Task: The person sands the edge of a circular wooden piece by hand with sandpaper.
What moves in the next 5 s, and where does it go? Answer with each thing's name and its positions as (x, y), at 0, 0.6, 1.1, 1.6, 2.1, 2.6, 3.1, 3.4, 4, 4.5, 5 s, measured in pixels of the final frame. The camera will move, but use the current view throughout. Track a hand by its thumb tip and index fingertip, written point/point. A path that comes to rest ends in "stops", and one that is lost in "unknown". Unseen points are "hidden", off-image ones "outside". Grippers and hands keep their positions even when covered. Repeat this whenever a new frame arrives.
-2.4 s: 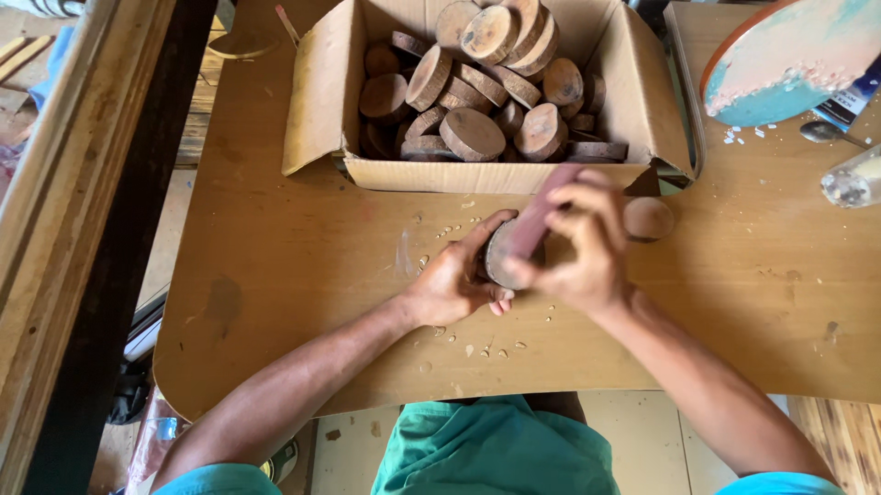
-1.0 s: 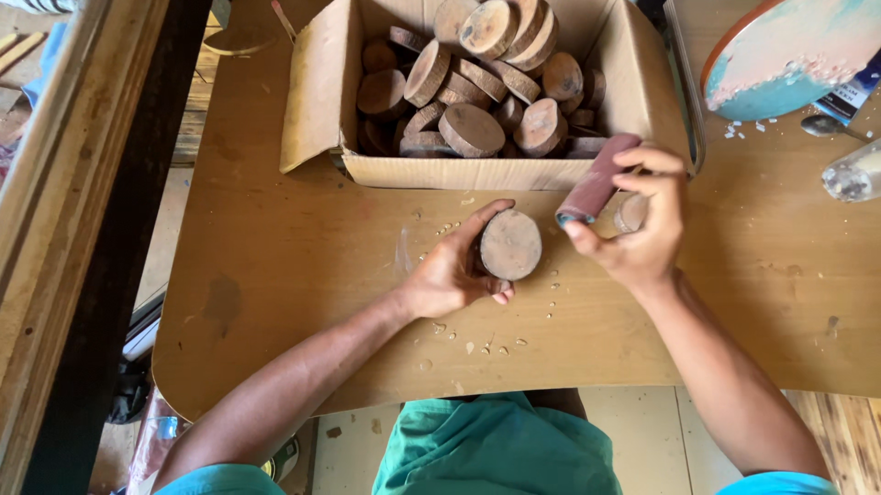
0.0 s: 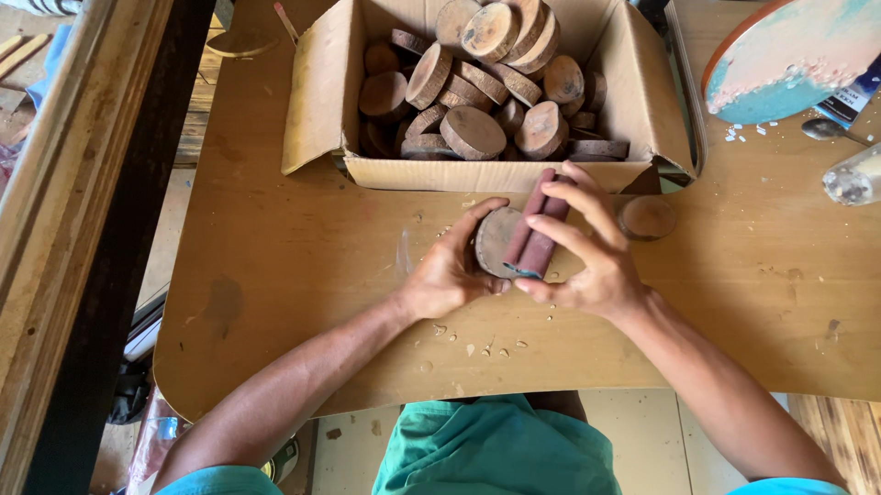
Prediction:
maroon sandpaper roll: (538, 224) (531, 236) (542, 206) (542, 221) (526, 250) (536, 233) (551, 207) (526, 221) (545, 198) (523, 225) (507, 251)
left hand: (511, 289)/(507, 202) (506, 286)/(507, 199) (505, 281)/(502, 195) (502, 284)/(505, 200) (494, 288)/(507, 201) (505, 280)/(502, 196) (506, 283)/(505, 202) (509, 287)/(507, 203) (506, 291)/(512, 210) (505, 290)/(519, 207) (497, 292)/(519, 204)
right hand: (514, 279)/(530, 219) (497, 294)/(531, 232) (521, 254)/(550, 205) (520, 265)/(543, 218) (499, 302)/(523, 251) (510, 278)/(533, 235) (526, 243)/(556, 203) (500, 267)/(524, 222) (515, 235)/(544, 196) (493, 272)/(523, 226) (478, 299)/(501, 257)

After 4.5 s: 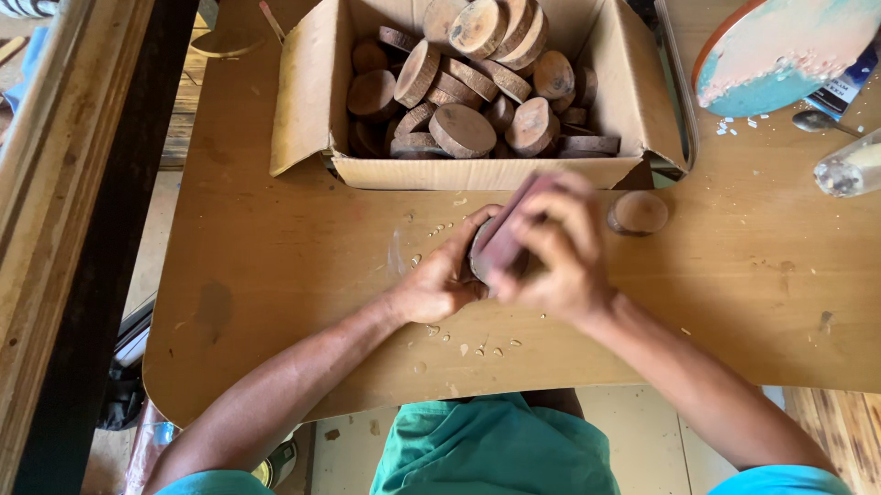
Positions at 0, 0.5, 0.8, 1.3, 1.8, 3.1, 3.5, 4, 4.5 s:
maroon sandpaper roll: (515, 224) (499, 251) (530, 210) (512, 250) (515, 251) (527, 212) (524, 211) (541, 194) (548, 205)
right hand: (485, 273)/(515, 226) (471, 300)/(492, 257) (499, 247)/(529, 211) (487, 303)/(507, 255) (491, 301)/(511, 257) (494, 251)/(523, 215) (489, 245)/(518, 213) (513, 223)/(544, 193) (512, 245)/(545, 207)

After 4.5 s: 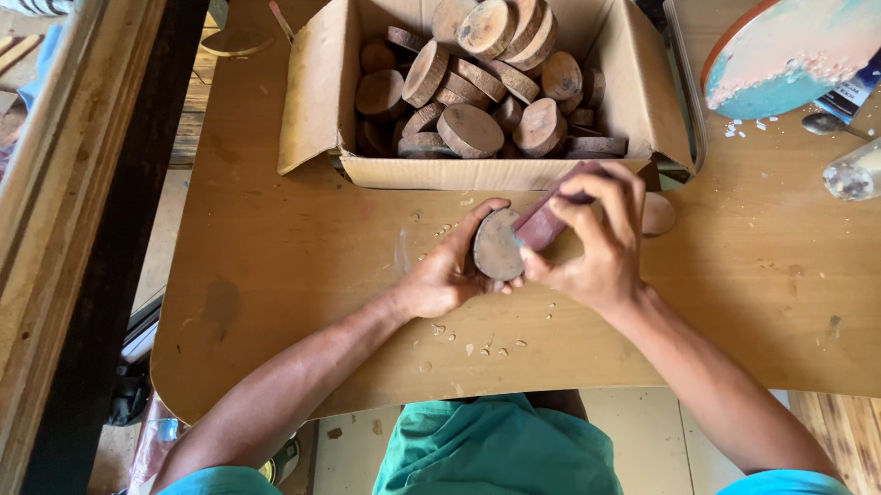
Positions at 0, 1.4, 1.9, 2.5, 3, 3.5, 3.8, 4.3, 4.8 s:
maroon sandpaper roll: (556, 206) (543, 202) (529, 228) (549, 203) (517, 233) (523, 227) (518, 232) (521, 226) (553, 206)
right hand: (520, 245)/(553, 208) (511, 240)/(534, 181) (497, 282)/(532, 223) (513, 246)/(551, 201) (481, 285)/(519, 232) (487, 277)/(524, 225) (484, 284)/(520, 229) (487, 275)/(526, 223) (518, 249)/(561, 203)

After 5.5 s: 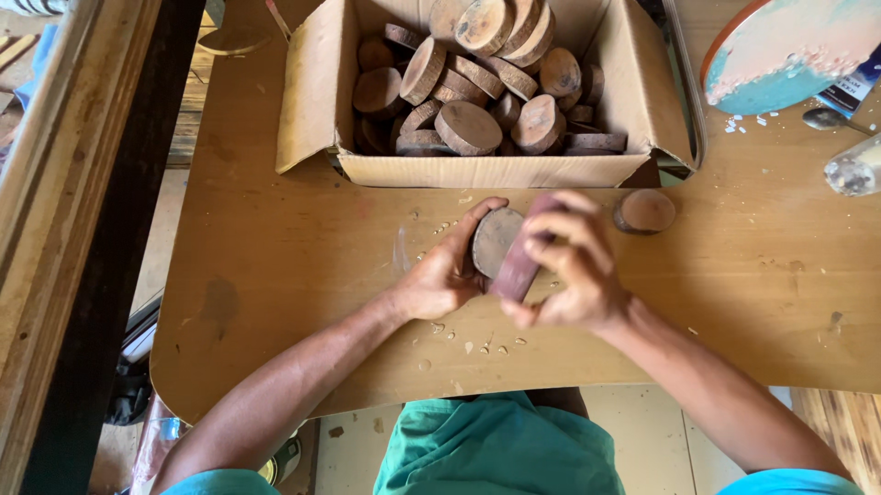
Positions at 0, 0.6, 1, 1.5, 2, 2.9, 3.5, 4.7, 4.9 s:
maroon sandpaper roll: (527, 247) (545, 237) (547, 224) (527, 259) (527, 253) (522, 229) (514, 240) (543, 209) (517, 246)
right hand: (501, 301)/(529, 249) (517, 286)/(545, 234) (518, 267)/(552, 218) (498, 314)/(527, 259) (506, 321)/(526, 249) (500, 280)/(518, 205) (494, 297)/(522, 233) (517, 255)/(555, 196) (493, 305)/(521, 235)

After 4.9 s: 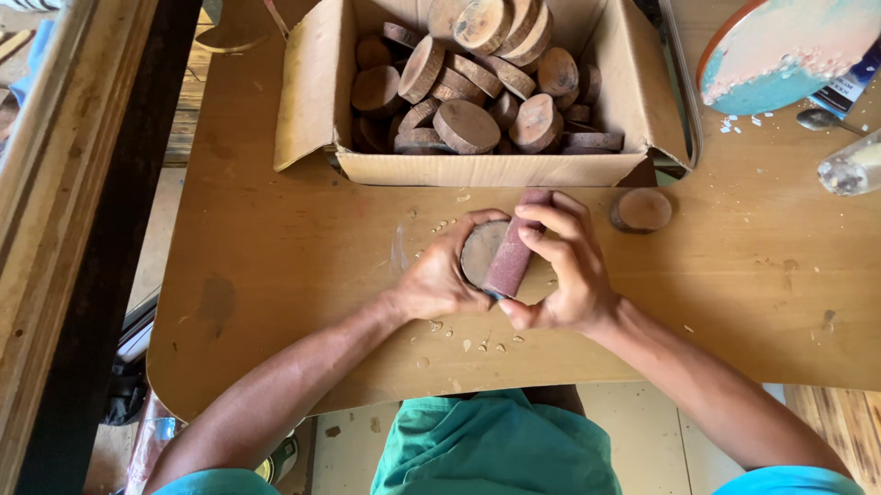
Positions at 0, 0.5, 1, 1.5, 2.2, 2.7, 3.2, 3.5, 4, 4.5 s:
maroon sandpaper roll: (518, 245) (531, 209) (520, 218) (511, 231) (512, 234) (531, 220) (544, 208) (532, 222) (531, 198) (518, 207)
left hand: (500, 301)/(505, 215) (507, 296)/(506, 217) (507, 309)/(509, 232) (504, 307)/(513, 235) (504, 309)/(511, 228) (505, 303)/(509, 223) (503, 296)/(508, 218) stops
right hand: (494, 303)/(522, 234) (505, 251)/(540, 194) (494, 261)/(528, 200) (482, 282)/(515, 214) (487, 287)/(517, 222) (511, 270)/(536, 206) (519, 255)/(551, 195) (509, 270)/(536, 207) (501, 237)/(540, 182) (492, 245)/(528, 193)

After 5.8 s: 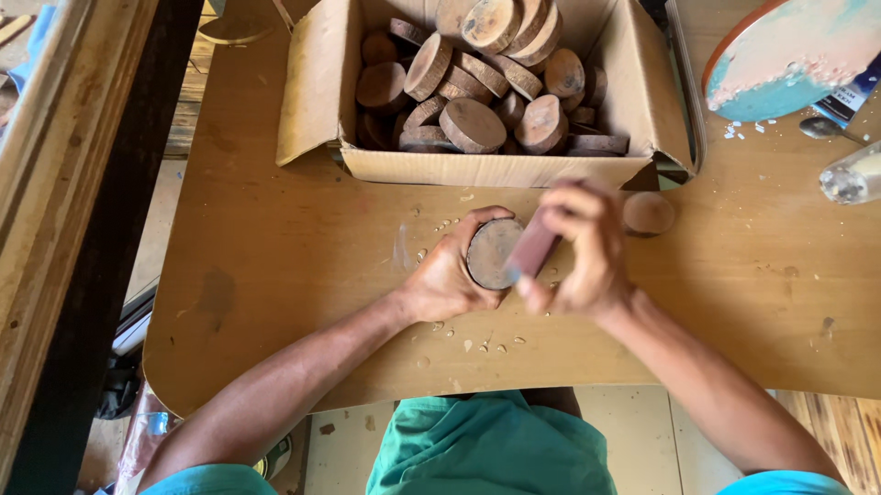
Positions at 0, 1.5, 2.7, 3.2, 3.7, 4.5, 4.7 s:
maroon sandpaper roll: (540, 232) (516, 240) (524, 231) (520, 244) (539, 217) (533, 241) (529, 233)
left hand: (506, 290)/(509, 213) (511, 301)/(513, 221) (503, 295)/(516, 214) (504, 298)/(513, 214) (501, 290)/(495, 208) (505, 252)/(526, 203) (492, 235)/(524, 213)
right hand: (518, 283)/(546, 221) (490, 297)/(519, 235) (493, 282)/(530, 226) (496, 302)/(524, 236) (517, 272)/(546, 206) (521, 309)/(540, 227) (509, 292)/(538, 219)

